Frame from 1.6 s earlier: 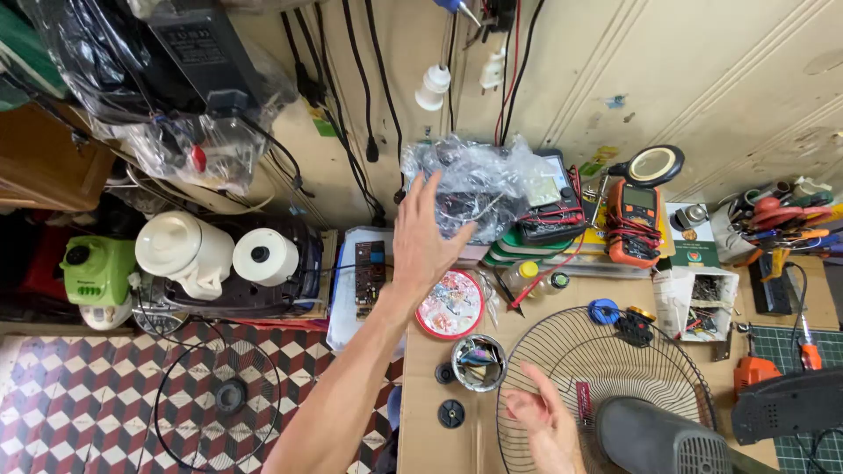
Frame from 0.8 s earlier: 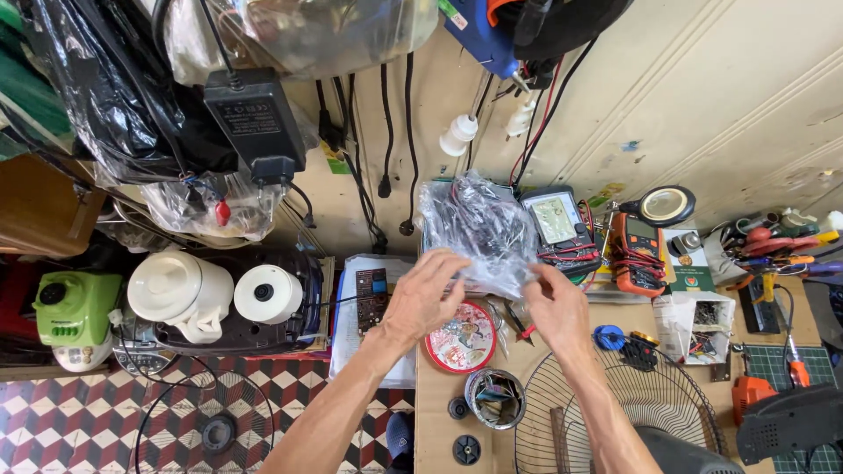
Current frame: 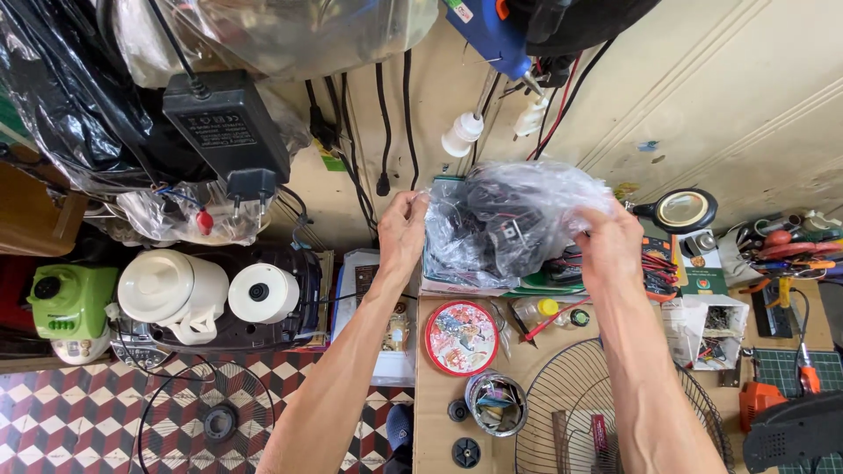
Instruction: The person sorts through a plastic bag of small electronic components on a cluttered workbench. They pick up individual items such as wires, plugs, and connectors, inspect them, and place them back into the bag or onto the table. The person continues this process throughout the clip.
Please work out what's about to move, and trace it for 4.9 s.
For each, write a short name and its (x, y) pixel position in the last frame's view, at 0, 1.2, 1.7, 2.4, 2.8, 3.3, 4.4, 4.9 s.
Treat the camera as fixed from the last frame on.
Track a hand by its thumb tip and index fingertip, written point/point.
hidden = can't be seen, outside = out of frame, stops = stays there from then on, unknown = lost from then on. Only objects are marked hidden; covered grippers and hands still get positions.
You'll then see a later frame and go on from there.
large plastic bag of black parts: (524, 221) (611, 295) (577, 297) (634, 396) (620, 394) (595, 402) (622, 339) (476, 239)
small plastic bag of dark and red parts: (448, 230) (495, 229) (602, 151) (628, 304) (610, 309) (575, 319) (582, 224) (501, 176)
translucent bag of small electronic components: hidden hidden (483, 208) (484, 241) (498, 235) (493, 240) (380, 302) (333, 388)
left hand: (425, 196)/(423, 199) (496, 197)/(492, 187) (654, 237)/(665, 216) (451, 251)/(458, 243) (492, 195)/(482, 190) (483, 253)/(484, 223) (352, 252)/(337, 247) (309, 331)/(299, 330)
right hand: (579, 208)/(582, 188) (675, 256)/(659, 242) (626, 249)/(624, 227) (697, 367)/(697, 356) (675, 372)/(665, 366) (642, 384)/(636, 378) (690, 277)/(683, 243) (509, 207)/(511, 193)

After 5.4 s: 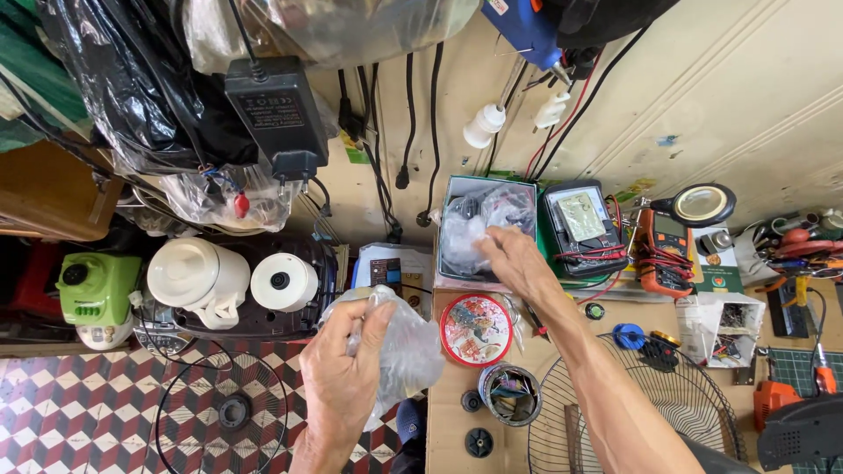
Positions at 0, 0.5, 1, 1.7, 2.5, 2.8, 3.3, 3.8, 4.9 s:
large plastic bag of black parts: (472, 234) (495, 242) stops
translucent bag of small electronic components: (393, 349) (458, 400) (473, 432) (514, 344) (507, 340) (516, 342) (506, 341) (517, 356) (494, 350)
left hand: (385, 313)/(376, 310) (450, 360)/(443, 363) (472, 381)/(463, 384) (514, 372)/(509, 329) (477, 342)/(470, 322) (451, 327)/(454, 332) (443, 325)/(440, 337) (503, 359)/(500, 361) (464, 388)/(465, 331)
right hand: (482, 242)/(486, 243) (580, 341)/(586, 320) (538, 428)/(530, 430) (552, 392)/(543, 378) (577, 331)/(570, 327) (609, 344)/(602, 343) (513, 358)/(520, 358) (508, 405)/(515, 411) (487, 359)/(486, 345)

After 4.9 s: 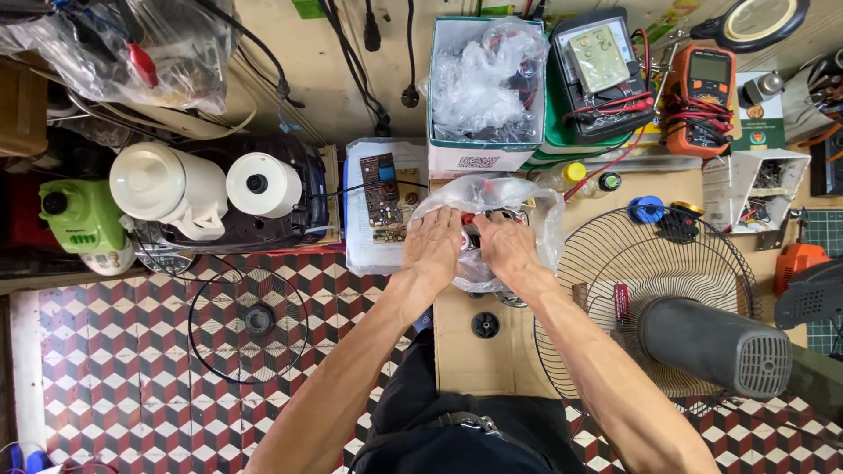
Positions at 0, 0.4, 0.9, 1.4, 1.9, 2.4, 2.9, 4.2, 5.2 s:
translucent bag of small electronic components: (487, 226) (484, 233) (479, 232) (475, 237) (470, 233) (492, 227) (511, 228) (511, 226) (489, 226)
thin black wire: hidden (508, 225) (551, 265) (558, 249) (552, 246) hidden hidden hidden hidden
thin white wire: hidden hidden hidden hidden hidden hidden hidden (523, 233) (573, 226)
left hand: (456, 268)/(454, 210) (464, 261)/(458, 209) (504, 277)/(504, 244) (500, 275)/(502, 240) (493, 270)/(487, 242) (453, 218)/(462, 175) (460, 240)/(487, 171) (465, 215)/(482, 164) (536, 242)/(558, 217)
right hand: (480, 237)/(479, 223) (511, 238)/(514, 237) (568, 259)/(552, 256) (588, 252)/(559, 249) (574, 251)/(546, 253) (508, 254)/(515, 257) (508, 242)/(500, 219) (524, 237)/(535, 238) (624, 220)/(610, 206)

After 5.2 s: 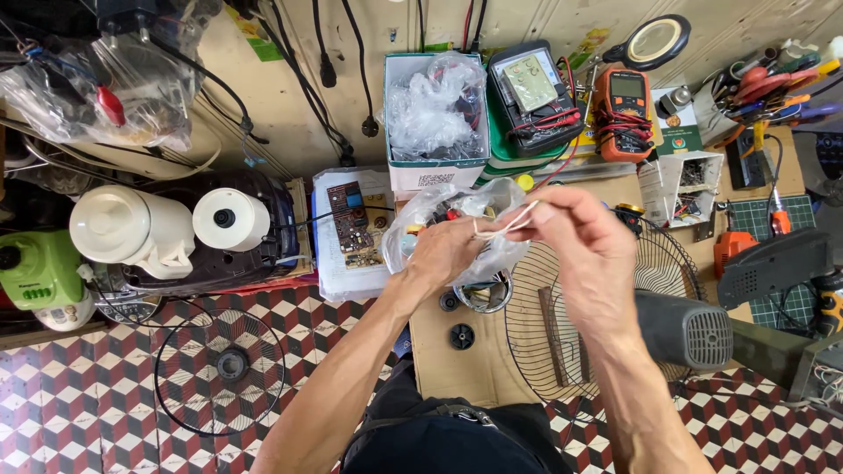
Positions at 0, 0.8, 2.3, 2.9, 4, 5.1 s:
translucent bag of small electronic components: (448, 226) (448, 226) (448, 226) (453, 225) (473, 223) (478, 229)
thin white wire: (511, 224) (542, 229) (471, 322) hidden hidden hidden
left hand: (486, 245)/(503, 220) (534, 250)/(542, 226) (464, 319)/(465, 311) (444, 240)/(447, 235) (445, 218)/(449, 218) (476, 228)/(476, 226)
right hand: (543, 210)/(531, 200) (567, 221)/(554, 216) (524, 339)/(517, 302) (462, 278)/(465, 270) (489, 206)/(494, 196) (520, 257)/(518, 244)

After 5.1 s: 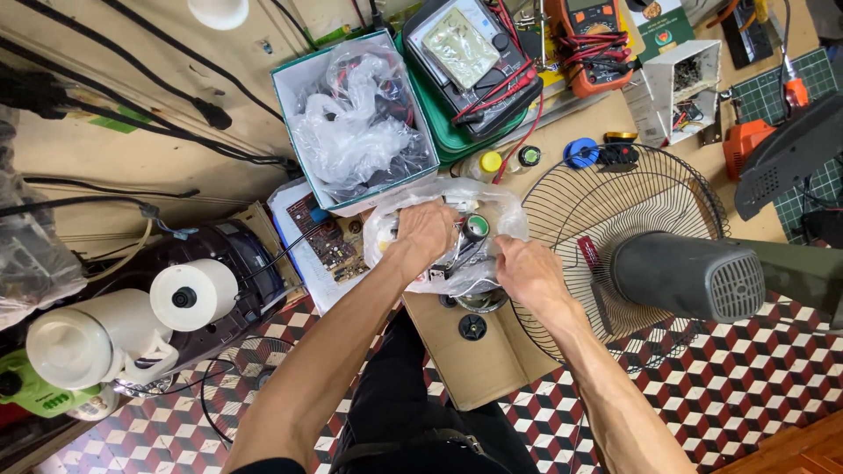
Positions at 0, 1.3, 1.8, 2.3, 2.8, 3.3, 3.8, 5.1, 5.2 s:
translucent bag of small electronic components: (450, 237) (453, 278) (453, 278) (453, 278) (453, 278) (444, 268) (434, 275) (427, 284) (426, 281)
thin white wire: hidden (487, 321) (475, 350) (457, 340) (444, 346) (473, 325) hidden (446, 358) (447, 358)
left hand: (451, 228)/(450, 224) (378, 231)/(404, 232) (384, 243)/(400, 248) (400, 235)/(412, 243) (398, 231)/(411, 233) (435, 271)/(443, 255) (408, 305)/(415, 278) (403, 297)/(403, 297) (394, 287)/(397, 287)
right hand: (504, 259)/(499, 241) (509, 308)/(495, 289) (497, 323)/(485, 313) (499, 336)/(487, 318) (461, 315)/(451, 300) (508, 325)/(510, 310) (481, 345)/(483, 329) (474, 359)/(473, 344) (475, 361)/(472, 346)

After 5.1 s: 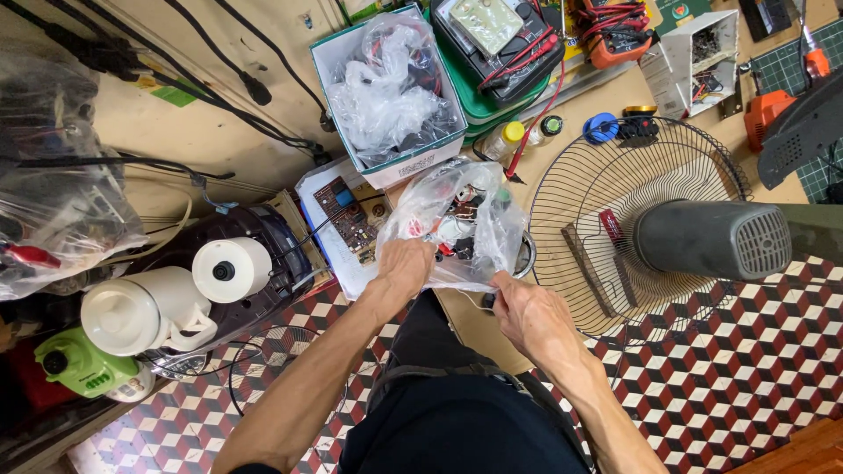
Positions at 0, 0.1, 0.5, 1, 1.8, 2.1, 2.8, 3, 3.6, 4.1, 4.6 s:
translucent bag of small electronic components: (454, 226) (454, 224) (456, 222) (456, 219) (461, 215) (462, 218) (472, 215) (477, 216) (471, 218) (461, 217) (461, 215)
thin white wire: (474, 300) (475, 300) (471, 295) (472, 285) (475, 280) (482, 283) (492, 276) (480, 275) (492, 280) (480, 284) (484, 281)
white plastic part: (452, 232) (452, 232) (452, 232) (452, 232) (452, 232) (452, 232) (460, 214) (462, 209) (412, 214) hidden hidden
left hand: (426, 258)/(426, 258) (418, 249)/(420, 250) (415, 250)/(409, 220) (422, 243)/(424, 219) (424, 236)/(422, 223) (456, 242)/(443, 219) (466, 239)/(459, 215) (471, 214)/(460, 189) (408, 224)/(402, 205) (434, 233)/(432, 227) (452, 238)/(446, 226)
right hand: (502, 300)/(500, 286) (502, 302)/(499, 288) (490, 295)/(487, 275) (498, 282)/(496, 270) (509, 278)/(506, 264) (520, 275)/(517, 260) (538, 270)/(534, 259) (545, 265)/(543, 255) (526, 275)/(529, 264) (522, 277)/(520, 261) (528, 271)/(528, 257)

